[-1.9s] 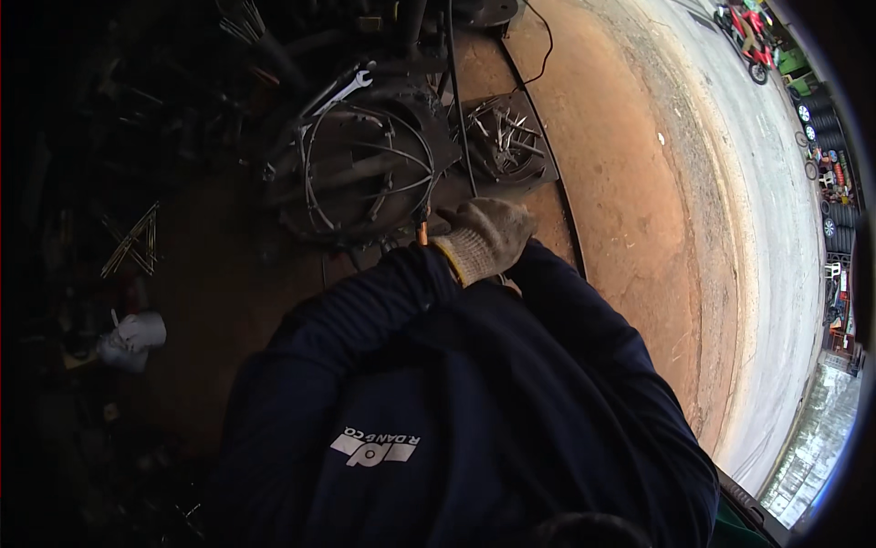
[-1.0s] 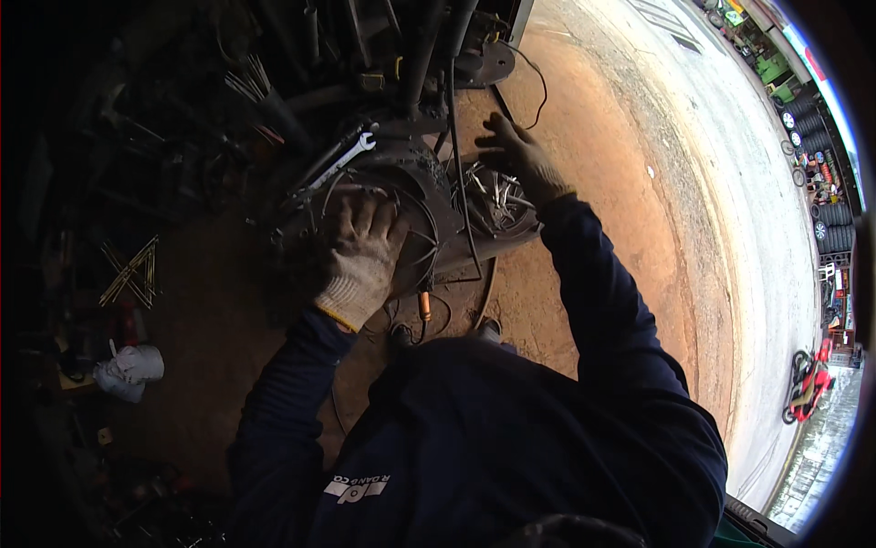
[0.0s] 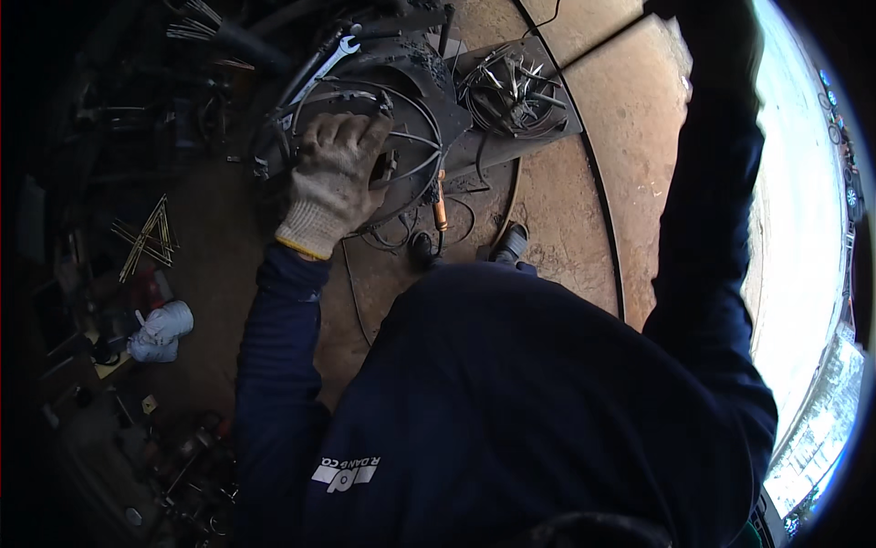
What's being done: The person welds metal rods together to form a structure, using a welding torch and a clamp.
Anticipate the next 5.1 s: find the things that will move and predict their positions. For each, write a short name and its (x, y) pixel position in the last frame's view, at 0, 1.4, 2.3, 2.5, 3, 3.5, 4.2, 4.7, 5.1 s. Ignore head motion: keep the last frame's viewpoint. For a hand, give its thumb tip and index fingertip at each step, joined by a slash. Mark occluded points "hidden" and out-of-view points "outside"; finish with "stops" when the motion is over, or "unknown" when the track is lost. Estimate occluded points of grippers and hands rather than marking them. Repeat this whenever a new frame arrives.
dome-shaped metal rod frame: (370, 148) (406, 247) (423, 248) (435, 237) (444, 235) stops
black welding electrode holder: (665, 8) (618, 243) (604, 219) (603, 210) (580, 166) (569, 162) (559, 160) (547, 162) (543, 167)
left hand: (383, 177)/(388, 116) (465, 309)/(405, 289) (476, 258)/(428, 264) (460, 252)/(439, 253) (448, 246)/(442, 252) (463, 249)/(427, 251) (450, 247)/(411, 238) stops
right hand: outside (586, 248)/(588, 232) (583, 250)/(581, 223) (586, 237)/(582, 212) (579, 197)/(567, 173) (575, 193)/(564, 171) (569, 194)/(566, 173) (569, 195)/(560, 168) (568, 188)/(561, 165)

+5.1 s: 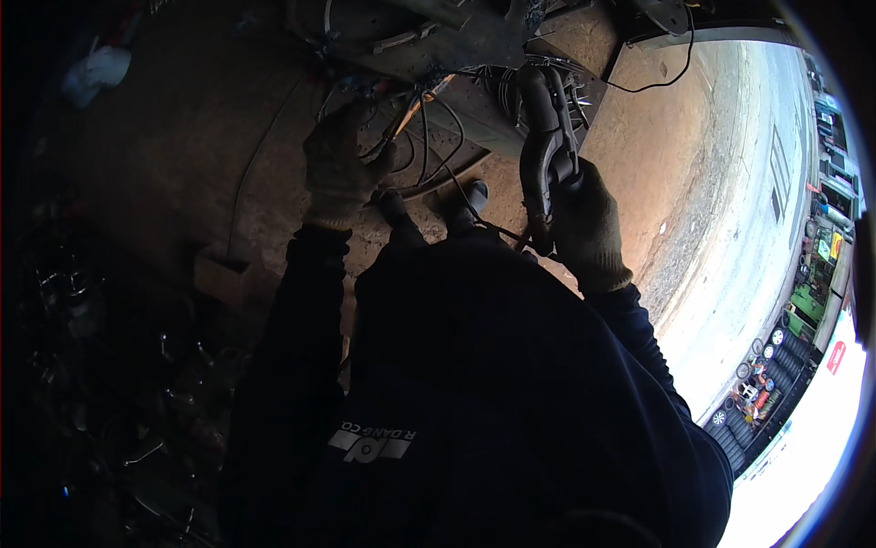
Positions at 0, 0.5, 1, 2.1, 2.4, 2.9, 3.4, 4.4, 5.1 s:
black welding electrode holder: (545, 148) (543, 144) (538, 140) (547, 142) (537, 143) (564, 135) (547, 143) (550, 160) (528, 159)
right hand: (550, 182)/(558, 162) (539, 195)/(552, 171) (546, 183)/(556, 166) (551, 181)/(560, 166) (545, 185)/(554, 163) (562, 178)/(556, 161) (551, 185)/(557, 168) (543, 203)/(548, 180) (526, 193)/(536, 174)

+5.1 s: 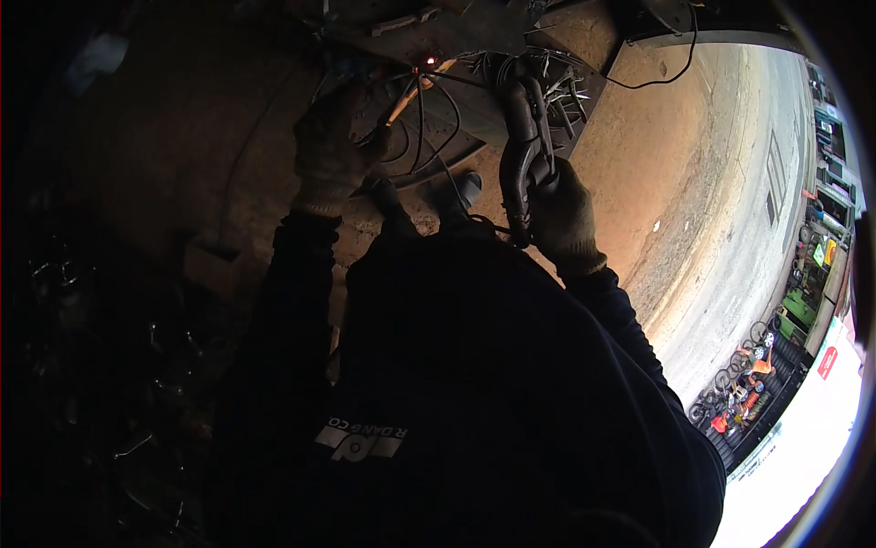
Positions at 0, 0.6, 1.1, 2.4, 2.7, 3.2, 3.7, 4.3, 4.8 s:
dome-shaped metal rod frame: (387, 123) (383, 128) (374, 199) (349, 280) (358, 275) (369, 276) (367, 277) (368, 273) (368, 269)
black welding electrode holder: (526, 148) (517, 155) (514, 215) (409, 261) (420, 254) (482, 301) (474, 303) stops
left hand: (389, 121)/(369, 81) (379, 133)/(351, 87) (372, 194)/(348, 157) (370, 304)/(348, 295) (382, 295)/(379, 286) (373, 284)/(375, 279) (373, 285)/(376, 278) (374, 279)/(372, 277) (378, 278)/(377, 271)
right hand: (523, 182)/(534, 164) (519, 198)/(521, 163) (502, 251)/(514, 225) (392, 290)/(403, 268) (398, 283)/(412, 262) (474, 326)/(487, 309) (467, 329)/(480, 308) stops

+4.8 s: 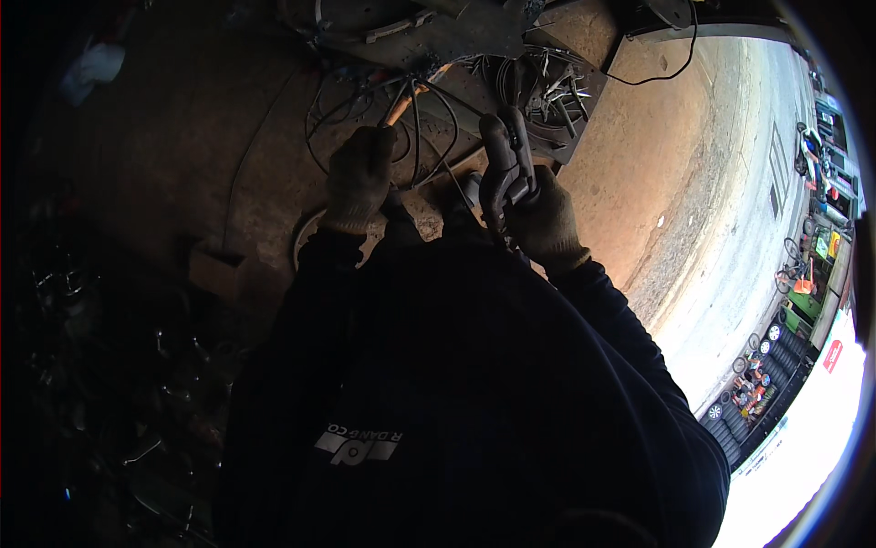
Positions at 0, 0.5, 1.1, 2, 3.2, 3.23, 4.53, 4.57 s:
dome-shaped metal rod frame: (382, 132) (381, 137) (371, 170) (370, 175) (376, 151) (375, 152) (405, 89) (406, 83)
black welding electrode holder: (505, 166) (507, 169) (505, 198) (491, 208) (496, 181) (495, 182) (535, 119) (536, 114)
left hand: (392, 140)/(391, 138) (393, 142)/(382, 138) (379, 171)/(379, 169) (376, 184)/(382, 173) (384, 157)/(384, 153) (384, 158)/(384, 154) (405, 98)/(414, 83) (407, 94)/(415, 80)
right hand: (499, 201)/(518, 179) (495, 216)/(506, 189) (496, 229)/(506, 206) (486, 243)/(502, 218) (491, 217)/(506, 191) (490, 217)/(506, 192) (526, 149)/(540, 133) (528, 145)/(542, 130)

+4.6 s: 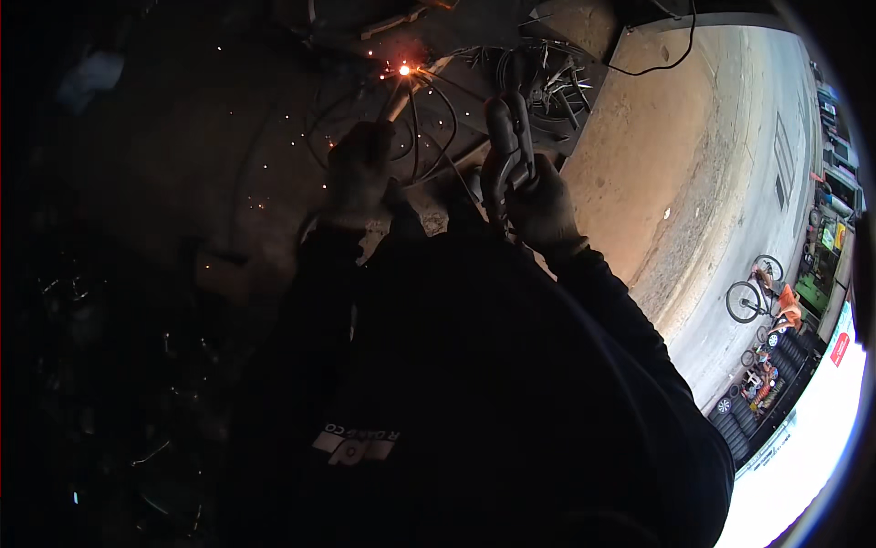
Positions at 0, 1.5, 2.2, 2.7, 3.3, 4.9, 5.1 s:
dome-shaped metal rod frame: (382, 129) (422, 36) (419, 30) (421, 28) (415, 34) (405, 43) (408, 48)
black welding electrode holder: (509, 152) (539, 59) (531, 49) (540, 45) (529, 43) (520, 51) (537, 48)
left hand: (384, 139)/(390, 125) (431, 39)/(424, 43) (428, 30)/(427, 38) (427, 35)/(429, 33) (417, 43)/(417, 33) (415, 42)/(412, 44) (408, 59)/(402, 48)
right hand: (500, 186)/(516, 166) (535, 88)/(546, 75) (533, 85)/(528, 74) (537, 76)/(546, 60) (530, 80)/(529, 66) (522, 73)/(516, 74) (528, 85)/(532, 68)

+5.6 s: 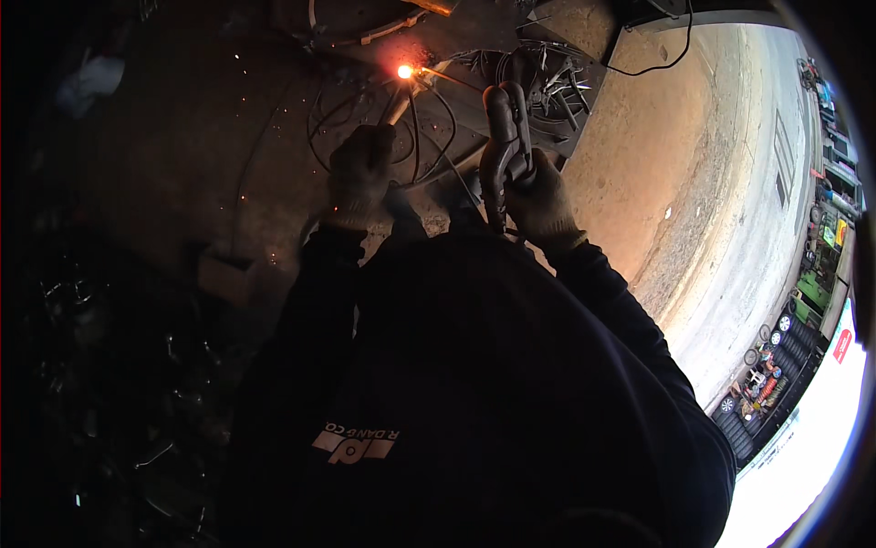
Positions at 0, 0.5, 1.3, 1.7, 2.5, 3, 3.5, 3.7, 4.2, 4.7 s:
dome-shaped metal rod frame: (382, 130) (381, 131) (383, 131) (382, 130) (386, 130) (377, 144) (377, 139) (379, 140) (386, 128) (380, 76)
black welding electrode holder: (505, 144) (492, 146) (520, 136) (547, 133) hidden hidden hidden hidden hidden hidden
left hand: (389, 132)/(384, 137) (386, 138)/(388, 135) (393, 138)/(391, 135) (404, 139)/(386, 130) (422, 151)/(367, 116) (411, 155)/(361, 133) (408, 163)/(359, 141) (417, 175)/(364, 145) (426, 180)/(362, 148) (383, 134)/(364, 113)
right hand: (500, 182)/(510, 162) (487, 186)/(500, 163) (507, 170)/(516, 156) (525, 165)/(533, 149) unknown

